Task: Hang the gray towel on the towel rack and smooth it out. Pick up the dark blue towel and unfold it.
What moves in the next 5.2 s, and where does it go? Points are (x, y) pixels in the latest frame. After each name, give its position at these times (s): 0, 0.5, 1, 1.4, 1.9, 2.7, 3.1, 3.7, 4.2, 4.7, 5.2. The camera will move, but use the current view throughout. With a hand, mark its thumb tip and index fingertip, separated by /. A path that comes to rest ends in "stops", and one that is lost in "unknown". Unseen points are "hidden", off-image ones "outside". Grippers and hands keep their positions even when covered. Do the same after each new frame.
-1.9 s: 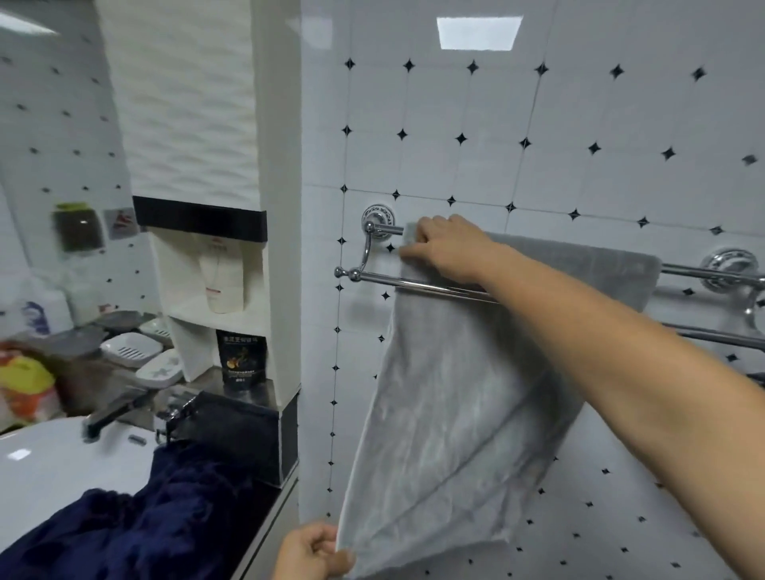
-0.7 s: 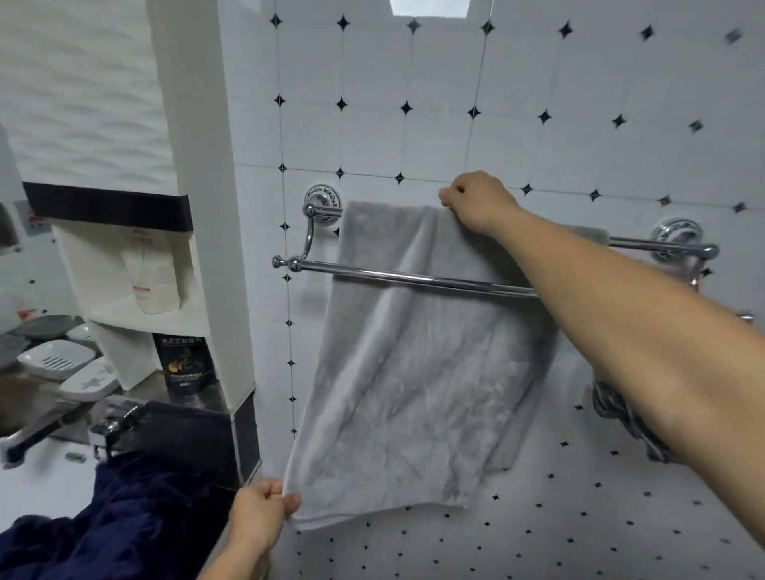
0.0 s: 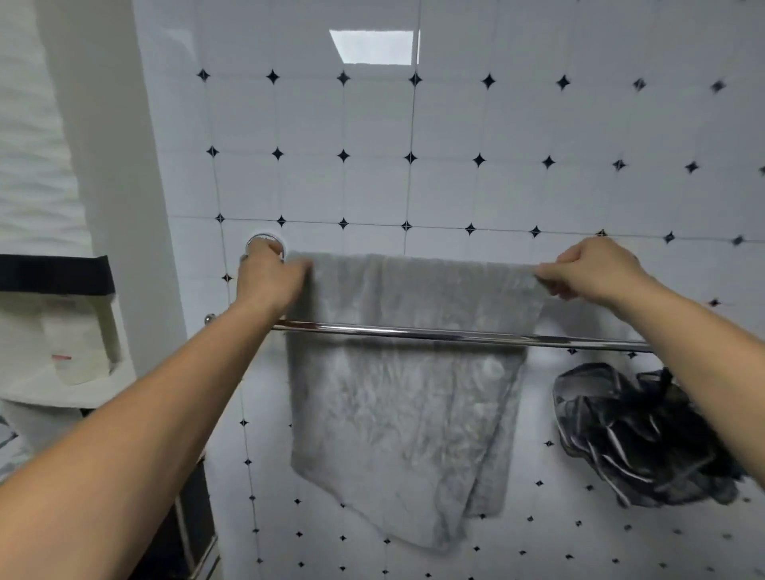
gray towel: (406, 383) (411, 388) (407, 384) (401, 372) (403, 377) (403, 381) (406, 381) (407, 368) (416, 351) (415, 361) (415, 361)
left hand: (300, 260)/(285, 255) (298, 268)/(285, 249) (299, 266)/(294, 252) (289, 284)/(289, 253) (315, 267)/(323, 257) (339, 413)/(312, 379) (324, 397)/(317, 385) (321, 506)/(318, 491) (299, 521)/(297, 512) outside outside
right hand: (534, 271)/(551, 289) (538, 253)/(558, 250) (532, 277)/(546, 267) (527, 285)/(526, 269) (534, 278)/(532, 270) (479, 412)/(497, 389) (481, 422)/(488, 420) (470, 557)/(478, 542) (488, 553)/(506, 563) outside outside

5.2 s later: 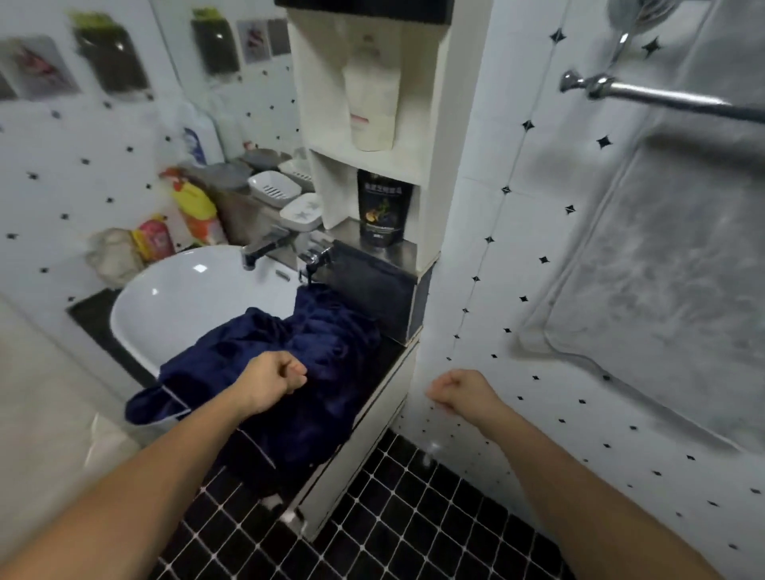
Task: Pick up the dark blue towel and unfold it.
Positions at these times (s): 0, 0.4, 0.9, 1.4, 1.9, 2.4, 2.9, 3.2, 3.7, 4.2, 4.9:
dark blue towel: (281, 359) (281, 359) (266, 355) (405, 365) (656, 429) outside (733, 497) (669, 462) outside outside (722, 512)
left hand: (298, 383)/(300, 380) (243, 431)/(270, 383) (307, 383)/(312, 341) (492, 269)/(510, 279) outside outside outside outside outside outside outside
right hand: (426, 395)/(437, 400) (294, 419)/(325, 385) (332, 322)/(322, 333) (487, 279)/(505, 227) outside outside outside outside outside outside outside

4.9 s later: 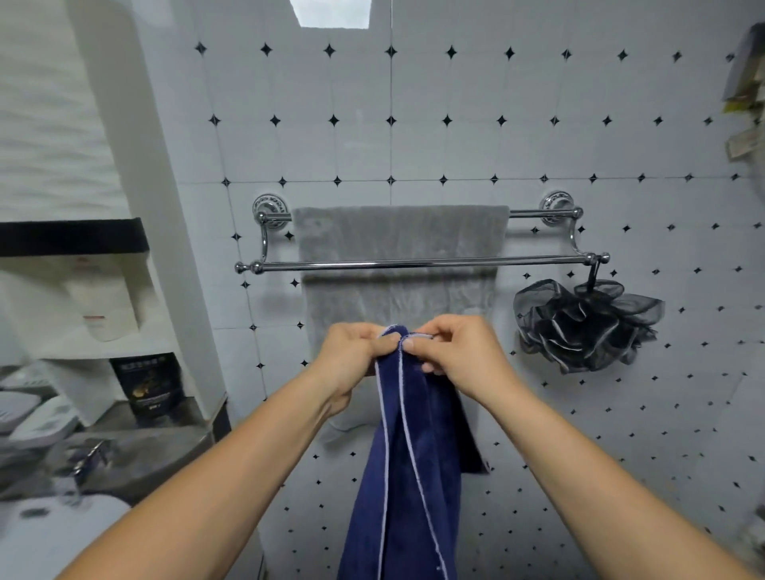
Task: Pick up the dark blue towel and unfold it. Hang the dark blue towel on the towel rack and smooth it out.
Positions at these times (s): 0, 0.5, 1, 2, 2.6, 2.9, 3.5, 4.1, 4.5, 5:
dark blue towel: (412, 466) (413, 467) (412, 462) (382, 500) (376, 511) (366, 499) (370, 464) (376, 427) (387, 364) (399, 331)
left hand: (399, 340)/(405, 343) (400, 372)/(405, 344) (381, 325)/(398, 318) (292, 404)/(301, 407) (269, 415)/(278, 419) (252, 387)/(260, 394) (272, 396)/(269, 397) (275, 332)/(277, 336) (293, 288)/(291, 285) (304, 274)/(300, 254)
right hand: (403, 345)/(411, 346) (386, 339)/(404, 348) (413, 407)/(429, 407) (466, 440)/(480, 440) (478, 402)/(496, 407) (472, 412)/(491, 414) (483, 398)/(488, 371) (489, 323)/(497, 326) (495, 281)/(495, 279) (523, 226)/(499, 238)

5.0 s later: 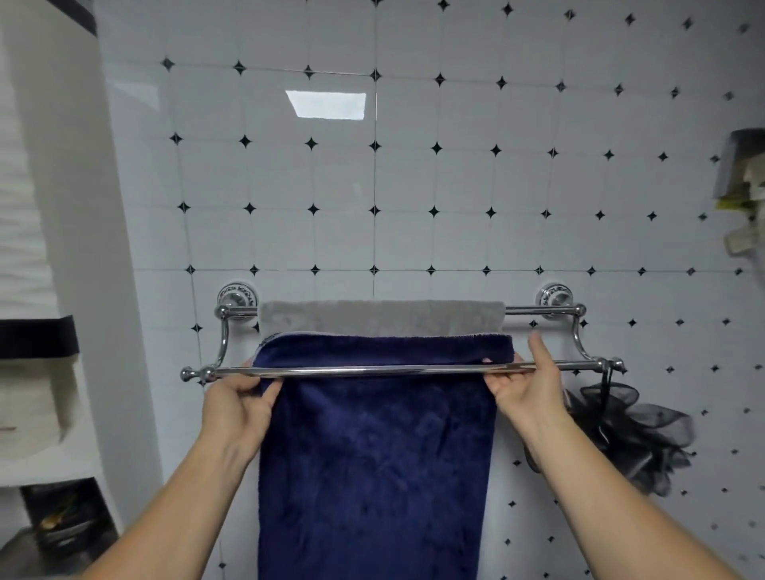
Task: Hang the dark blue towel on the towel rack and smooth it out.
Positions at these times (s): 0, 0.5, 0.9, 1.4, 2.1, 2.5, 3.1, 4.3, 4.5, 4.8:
dark blue towel: (377, 460) (376, 467) (373, 485) (378, 520) (392, 525) (385, 507) (376, 498) (376, 507) (375, 508) (387, 500)
left hand: (265, 383)/(261, 359) (280, 364)/(259, 363) (276, 362)/(263, 392) (258, 434)/(267, 439) outside outside (257, 405)/(258, 397) (273, 389)/(268, 396) (269, 360)/(267, 368) (265, 371)/(262, 373)
right hand: (521, 328)/(495, 339) (486, 364)/(498, 361) (493, 356)/(506, 376) (512, 454)/(517, 480) outside outside (491, 404)/(496, 414) (495, 369)/(492, 383) (487, 375)/(491, 376) (508, 353)/(506, 368)

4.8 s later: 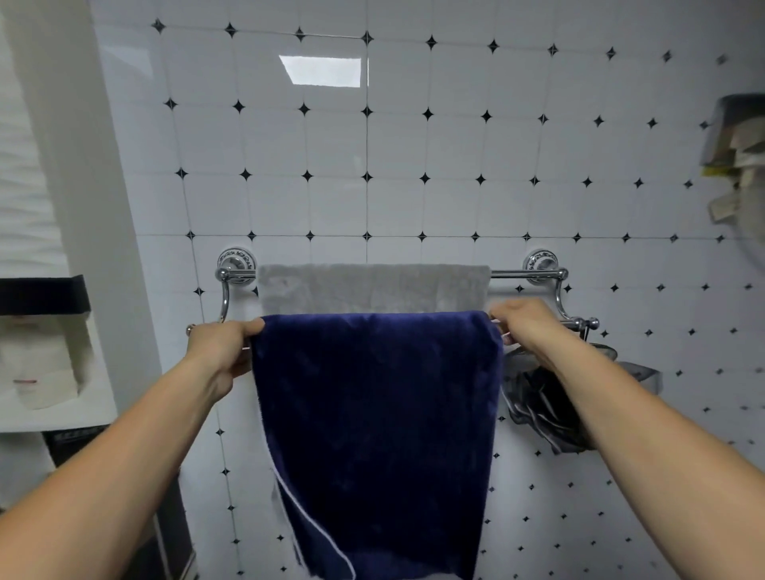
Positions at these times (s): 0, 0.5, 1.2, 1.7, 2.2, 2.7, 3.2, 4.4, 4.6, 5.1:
dark blue towel: (377, 440) (373, 437) (359, 436) (373, 434) (375, 434) (379, 432) (365, 431) (371, 439) (372, 435) (374, 424)
left hand: (264, 327)/(261, 329) (261, 323)/(252, 332) (259, 326)/(249, 334) (262, 329)/(250, 335) (261, 329)/(251, 328) (265, 354)/(254, 352) (250, 348)/(241, 351) (287, 332)/(292, 316) (277, 335)/(282, 321) (269, 359)/(253, 348)
right hand: (491, 313)/(489, 327) (464, 293)/(464, 287) (466, 313)/(453, 307) (523, 308)/(513, 296) (502, 310)/(503, 322) (493, 345)/(506, 350) (491, 368)/(503, 372) (459, 328)/(454, 316) (481, 334)/(475, 318) (475, 352)/(494, 364)

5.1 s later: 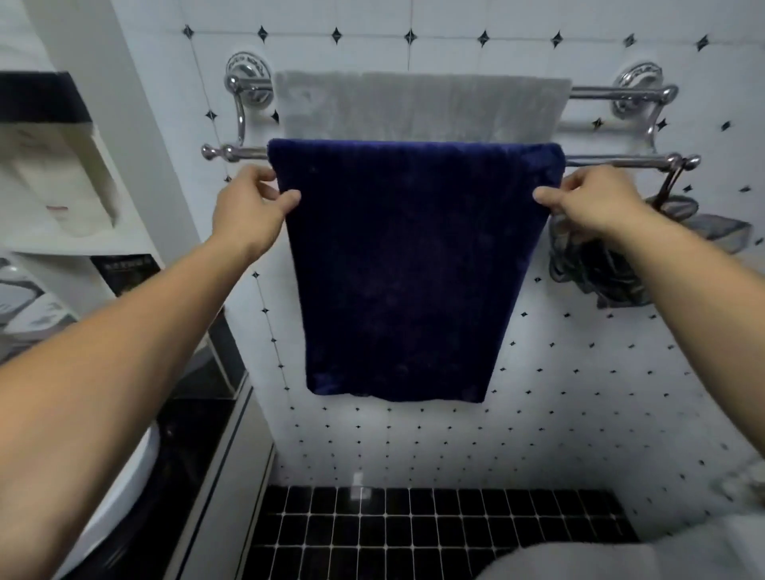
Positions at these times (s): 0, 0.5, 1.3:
left hand: (295, 188)/(277, 178) (287, 206)/(267, 209) (278, 208)/(263, 197)
right hand: (533, 192)/(552, 208) (537, 207)/(540, 214) (543, 210)/(552, 218)

